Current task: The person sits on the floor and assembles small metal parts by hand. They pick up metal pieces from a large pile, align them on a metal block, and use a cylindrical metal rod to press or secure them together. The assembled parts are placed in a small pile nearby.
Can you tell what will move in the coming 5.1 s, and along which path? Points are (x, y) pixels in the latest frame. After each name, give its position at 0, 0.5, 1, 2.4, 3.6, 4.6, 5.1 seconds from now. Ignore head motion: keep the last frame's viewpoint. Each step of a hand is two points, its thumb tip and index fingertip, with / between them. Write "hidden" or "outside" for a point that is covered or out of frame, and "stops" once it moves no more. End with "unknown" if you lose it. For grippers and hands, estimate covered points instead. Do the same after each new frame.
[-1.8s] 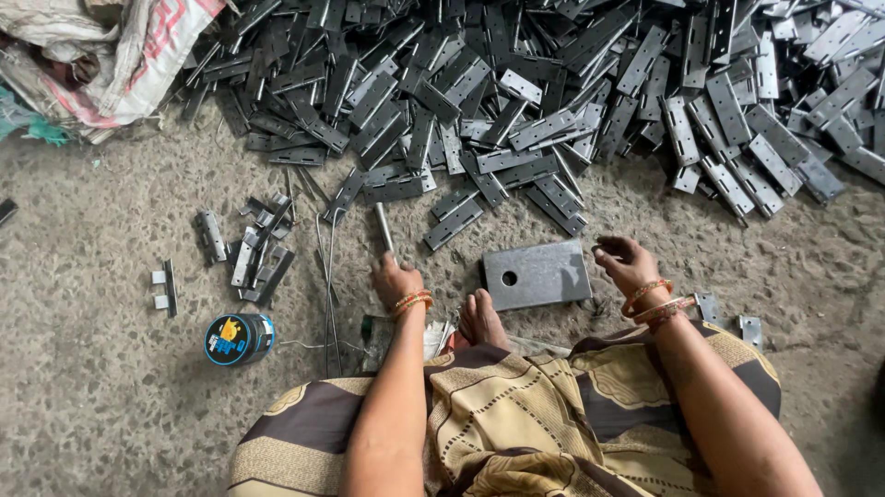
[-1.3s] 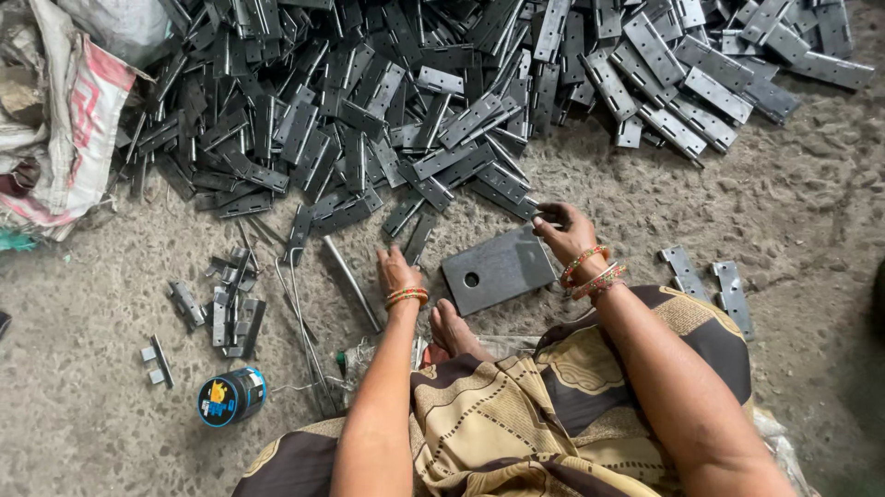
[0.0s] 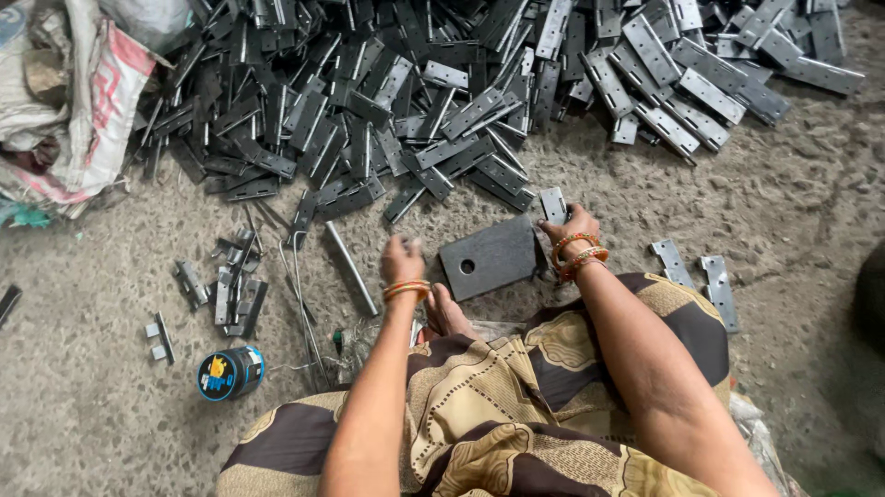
cylindrical metal rod: (351, 268) (346, 254) (339, 249) (462, 228) (488, 210) (499, 260) (492, 260)
steel hinge: (555, 210) (548, 217) (543, 219) (523, 218) (512, 229) (535, 220) (530, 234)
left hand: (419, 240)/(409, 240) (368, 278)/(347, 276) (359, 258)/(356, 265) (458, 248)/(455, 252) (485, 243)/(483, 253) (481, 275)/(471, 277) (479, 279)/(469, 277)
right hand: (539, 224)/(566, 208) (534, 235)/(561, 218) (544, 233)/(553, 220) (522, 239)/(539, 229) (531, 242)/(545, 222) (539, 239)/(563, 234) (545, 246)/(556, 242)

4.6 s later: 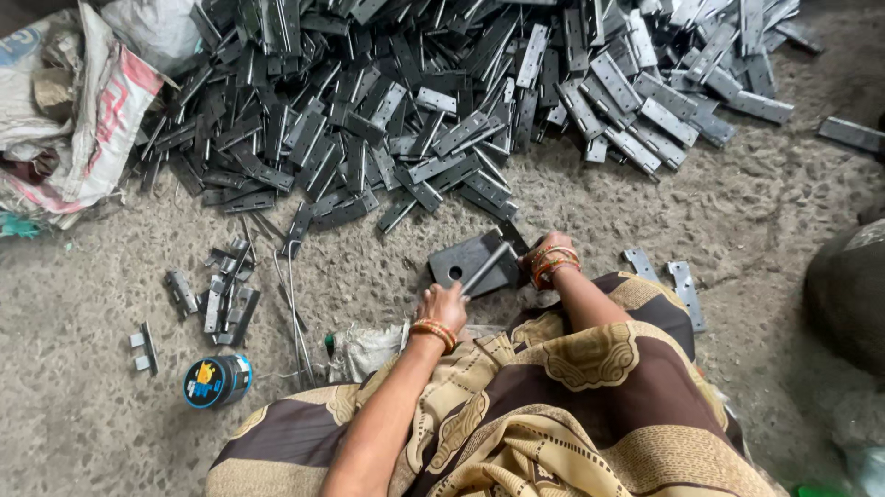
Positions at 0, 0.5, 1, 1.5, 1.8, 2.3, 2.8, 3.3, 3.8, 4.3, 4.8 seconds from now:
cylindrical metal rod: (481, 272) (475, 275) (467, 275) (445, 232) (157, 190) (488, 226) (420, 176) (429, 152) (488, 250) (212, 153) (487, 242)
steel hinge: (514, 242) (510, 255) (508, 228) (500, 232) (498, 234) (500, 234) (499, 237) (496, 234) (505, 249) (506, 239) (509, 246)
left hand: (465, 288)/(456, 291) (463, 293)/(454, 292) (456, 296)/(445, 288) (441, 260)/(439, 257) (324, 235)/(294, 174) (472, 248)/(469, 243) (454, 241)/(443, 208) (433, 224)/(430, 207) (484, 273)/(475, 261) (369, 228)/(352, 185) (479, 260)/(473, 252)
right hand: (519, 259)/(541, 254) (525, 265)/(534, 262) (507, 232)/(512, 230) (503, 236)/(509, 233) (503, 240)/(509, 237) (500, 236)/(498, 223) (503, 242)/(503, 230) (501, 242)/(504, 233) (504, 245)/(504, 233) (508, 244)/(515, 237) (513, 243)/(520, 241)

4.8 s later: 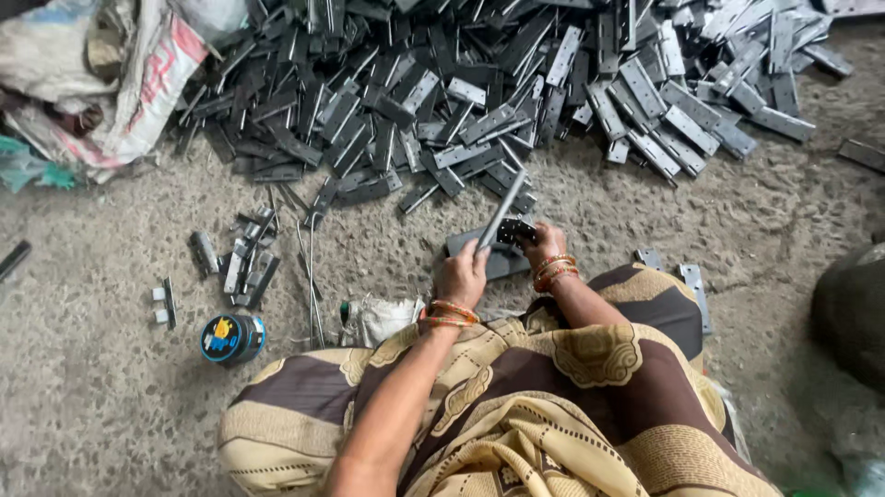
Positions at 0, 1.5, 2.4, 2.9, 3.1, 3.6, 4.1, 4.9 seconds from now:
cylindrical metal rod: (498, 215) (392, 234) (385, 237) stops
steel hinge: (514, 232) (498, 220) (492, 240) (829, 158) hidden hidden hidden hidden
left hand: (487, 235)/(482, 228) (400, 256)/(396, 257) (482, 258)/(470, 255) (452, 238)/(463, 250) (456, 241)/(464, 254) (460, 244)/(466, 256) (433, 211)/(423, 212) (450, 181)/(446, 184)
right hand: (519, 229)/(525, 229) (511, 219)/(508, 218) (489, 244)/(496, 247) (831, 169)/(832, 169) unknown

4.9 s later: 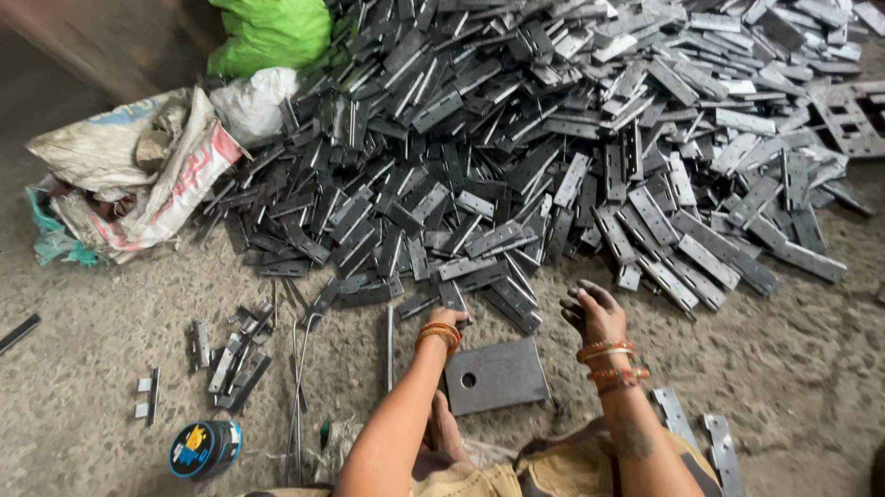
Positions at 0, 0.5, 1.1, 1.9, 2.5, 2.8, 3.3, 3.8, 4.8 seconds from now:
steel hinge: (452, 297) (430, 278) (507, 378) (524, 365) (524, 371) (524, 371) (524, 385) (528, 382) (527, 378)
left hand: (468, 308)/(464, 310) (446, 309)/(435, 301) (506, 397)/(494, 384) (515, 371)/(511, 365) (524, 387)/(513, 380) (520, 385)/(518, 382) (521, 405)/(521, 391) (504, 390)/(505, 384) (415, 311)/(414, 300)
right hand: (582, 293)/(581, 283) (562, 313)/(559, 304) (518, 359)/(525, 371) (533, 334)/(531, 335) (538, 336)/(540, 350) (537, 332)/(520, 346) (543, 334)/(546, 367) (535, 341)/(549, 358) (540, 358)/(549, 344)

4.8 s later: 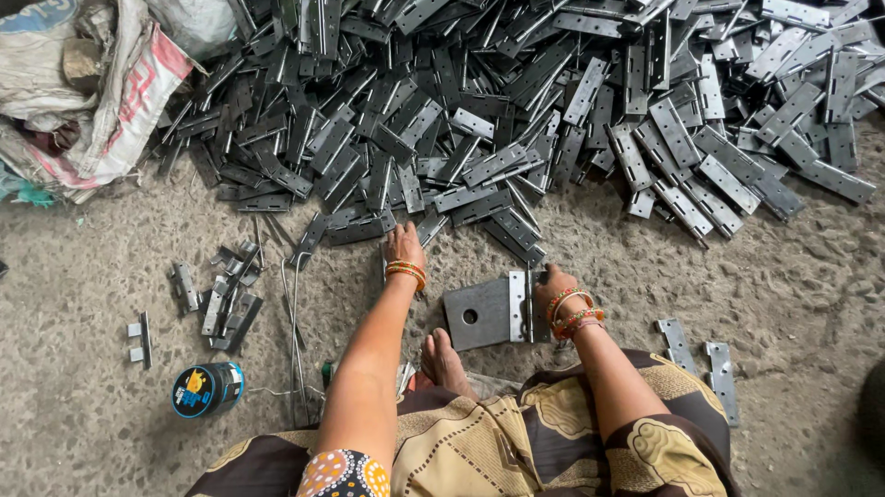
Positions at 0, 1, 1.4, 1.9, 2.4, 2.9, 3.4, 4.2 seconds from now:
steel hinge: (429, 226) (428, 207) (473, 294) (504, 322) (420, 390) (330, 341) (346, 332) (423, 361)
left hand: (412, 239)/(410, 228) (433, 231)/(431, 226) (468, 303)/(460, 293) (505, 315)/(494, 301) (432, 353)/(440, 336) (330, 329)/(349, 315) (368, 353)/(352, 328) (419, 356)/(415, 345)
right hand: (539, 284)/(549, 269) (539, 268)/(547, 251) (541, 271)/(542, 254) (514, 280)/(510, 276) (443, 309)/(442, 311) (349, 268)/(373, 251) (372, 242)/(393, 258) (467, 269)/(456, 277)

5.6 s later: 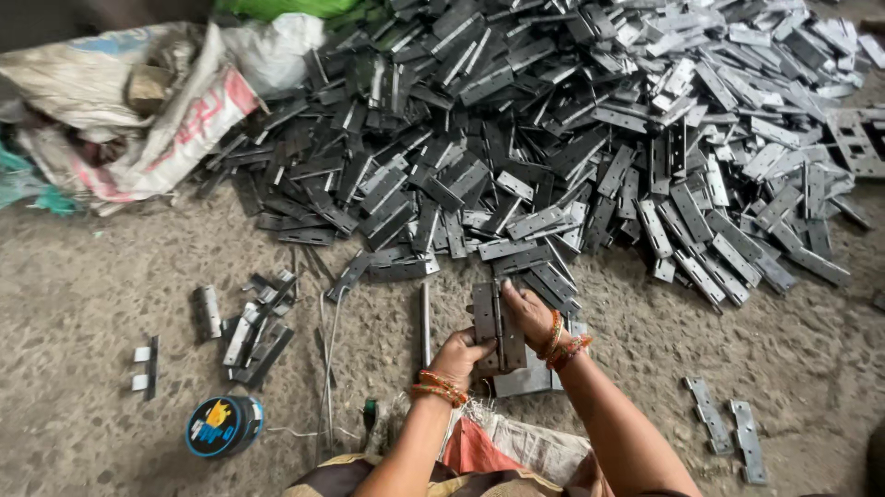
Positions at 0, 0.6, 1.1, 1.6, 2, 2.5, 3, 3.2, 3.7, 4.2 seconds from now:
steel hinge: hidden (582, 366) (571, 358) (540, 366) (540, 366) (540, 366) (540, 366) (540, 366) (540, 366) (556, 362)
steel hinge: (496, 329) (508, 375) (507, 369) (500, 357) (517, 380) (517, 374) stops
steel hinge: (523, 261) (523, 261) (523, 261) (523, 261) (523, 261) (525, 268) (540, 286) (539, 304) (516, 345) (502, 335)
left hand: (496, 338)/(502, 330) (511, 373)/(511, 375) (513, 373)/(509, 375) (530, 382)/(516, 363) (522, 369)/(516, 362) (523, 355)/(519, 352) (514, 334)/(515, 332) (511, 340)/(499, 323) (512, 360)/(510, 358) (502, 349)/(495, 350)
right hand: (507, 282)/(503, 308) (586, 312)/(589, 312) (581, 344)/(581, 322) (561, 310)/(561, 297) (543, 273)/(565, 254) (537, 286)/(549, 260) (547, 287)/(555, 286) (546, 288)/(552, 291) (541, 333)/(542, 322) (541, 393)/(537, 360)

